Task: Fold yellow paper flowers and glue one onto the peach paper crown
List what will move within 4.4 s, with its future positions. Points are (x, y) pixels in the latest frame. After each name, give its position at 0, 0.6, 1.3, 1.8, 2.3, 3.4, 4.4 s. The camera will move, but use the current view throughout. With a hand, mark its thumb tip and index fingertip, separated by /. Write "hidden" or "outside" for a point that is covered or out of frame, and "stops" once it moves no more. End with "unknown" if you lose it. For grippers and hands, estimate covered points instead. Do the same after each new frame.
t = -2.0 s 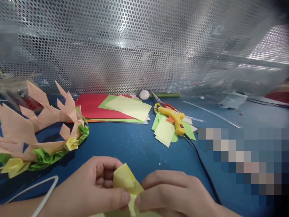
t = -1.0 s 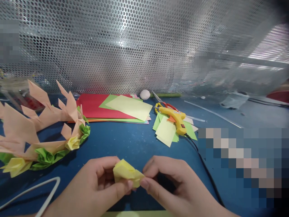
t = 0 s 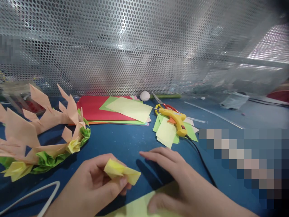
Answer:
small folded yellow paper flower: (122, 172) (117, 185) (122, 199) (128, 190) (134, 194) (129, 197) (129, 167)
large pale yellow paper sheet: (142, 207) outside stops
left hand: (136, 181)/(129, 178) (125, 192)/(117, 188) (125, 207)/(131, 173) (128, 186)/(132, 174) (132, 195)/(131, 184) (132, 186)/(130, 163) (122, 166)/(133, 169)
right hand: (147, 204)/(138, 158) (155, 187)/(138, 169) (143, 200)/(132, 205) (148, 185)/(139, 193) (140, 181)/(141, 186) (132, 181)/(134, 175) (134, 182)/(131, 148)

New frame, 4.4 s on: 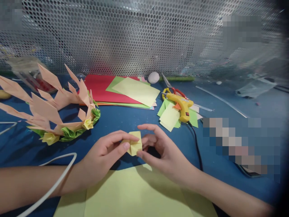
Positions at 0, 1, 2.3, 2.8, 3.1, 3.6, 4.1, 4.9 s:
small folded yellow paper flower: (135, 143) (136, 150) (135, 149) (136, 153) (137, 151) (135, 153) (136, 162) (141, 153)
left hand: (129, 143)/(138, 146) (135, 155)/(133, 161) (136, 151)/(129, 161) (134, 157)/(126, 163) (138, 157)/(129, 162) (131, 155)/(124, 164) (130, 169)/(131, 173) (137, 144)/(136, 164)
right hand: (138, 153)/(137, 130) (141, 149)/(138, 148) (145, 150)/(139, 155) (137, 154)/(145, 157) (139, 152)/(143, 147) (137, 152)/(147, 148) (136, 160)/(152, 161) (145, 153)/(158, 160)

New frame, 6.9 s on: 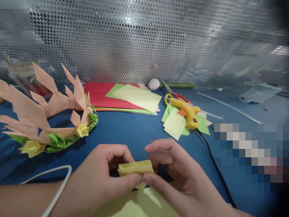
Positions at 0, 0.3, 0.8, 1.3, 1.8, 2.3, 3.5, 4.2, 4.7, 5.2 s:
small folded yellow paper flower: (136, 169) (137, 168) (139, 168) (138, 175) (138, 176) (140, 183) (134, 165) (137, 162) (142, 167) (140, 167)
left hand: (146, 176)/(131, 178) (147, 173)/(129, 176) (152, 164)/(147, 178) (150, 163)/(137, 187) (140, 164)/(135, 183) (136, 182)/(137, 188) (138, 149)/(138, 145) (131, 160)/(141, 157) (139, 171)/(153, 167) (146, 177)/(153, 162)
right hand: (143, 173)/(145, 154) (146, 165)/(150, 158) (154, 170)/(147, 178) (152, 175)/(148, 187) (143, 174)/(151, 166) (147, 179)/(153, 171) (144, 179)/(140, 177) (147, 170)/(144, 174) (154, 169)/(153, 180) (148, 169)/(154, 182)

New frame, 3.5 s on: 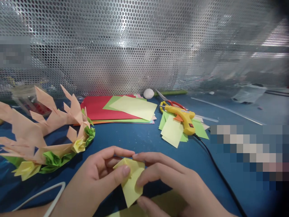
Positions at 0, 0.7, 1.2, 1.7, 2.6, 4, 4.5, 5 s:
small folded yellow paper flower: (132, 180) (136, 177) (140, 181) (138, 182) (133, 188) (129, 187) (130, 196) (131, 190)
left hand: (134, 161)/(134, 157) (129, 175)/(139, 170) (137, 187)/(149, 180) (145, 193)/(151, 175) (140, 179)/(138, 170) (136, 169)/(129, 164) (139, 187)/(133, 181) (141, 199)/(134, 179)
right hand: (143, 196)/(138, 193) (146, 185)/(143, 190) (153, 184)/(153, 196) (148, 183)/(153, 198) (141, 194)/(136, 189) unknown

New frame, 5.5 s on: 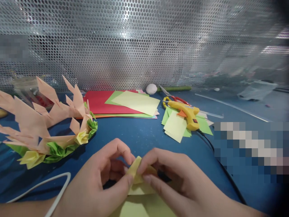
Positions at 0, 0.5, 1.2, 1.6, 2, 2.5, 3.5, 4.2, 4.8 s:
small folded yellow paper flower: (138, 177) (142, 190) (136, 171) (137, 177) (140, 183) (136, 179) (138, 193) (136, 174) (133, 170)
left hand: (134, 181)/(132, 173) (136, 183)/(155, 187) (134, 173)/(135, 176) (138, 178)/(142, 186) (142, 174)/(142, 189) (140, 166)/(145, 180) (140, 176)/(135, 199) (137, 161)/(131, 167) (135, 162)/(125, 156)
right hand: (145, 176)/(140, 184) (140, 180)/(144, 173) (140, 189)/(136, 170) (145, 175)/(140, 178) (155, 175)/(140, 180) (154, 174)/(136, 179) (148, 173)/(146, 162) (156, 175)/(147, 184) (149, 179)/(139, 177)

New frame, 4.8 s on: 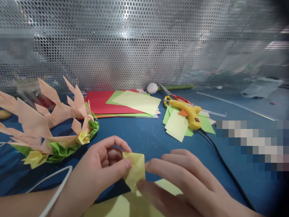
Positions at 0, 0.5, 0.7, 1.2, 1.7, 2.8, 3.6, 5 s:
small folded yellow paper flower: (135, 169) (137, 165) (138, 167) (138, 169) (137, 178) (137, 176) (137, 167) (137, 170)
left hand: (137, 162)/(127, 156) (137, 163)/(126, 161) (143, 168)/(138, 158) (145, 177)/(137, 170) (150, 193)/(139, 177) (148, 172)/(137, 168) (141, 164)/(137, 155) (142, 177)/(145, 159)
right hand: (151, 179)/(140, 177) (150, 170)/(146, 180) (150, 173)/(145, 180) (145, 172)/(144, 183) (145, 187)/(145, 193) (143, 188)/(142, 194) (151, 170)/(143, 181) (142, 177)/(147, 173)

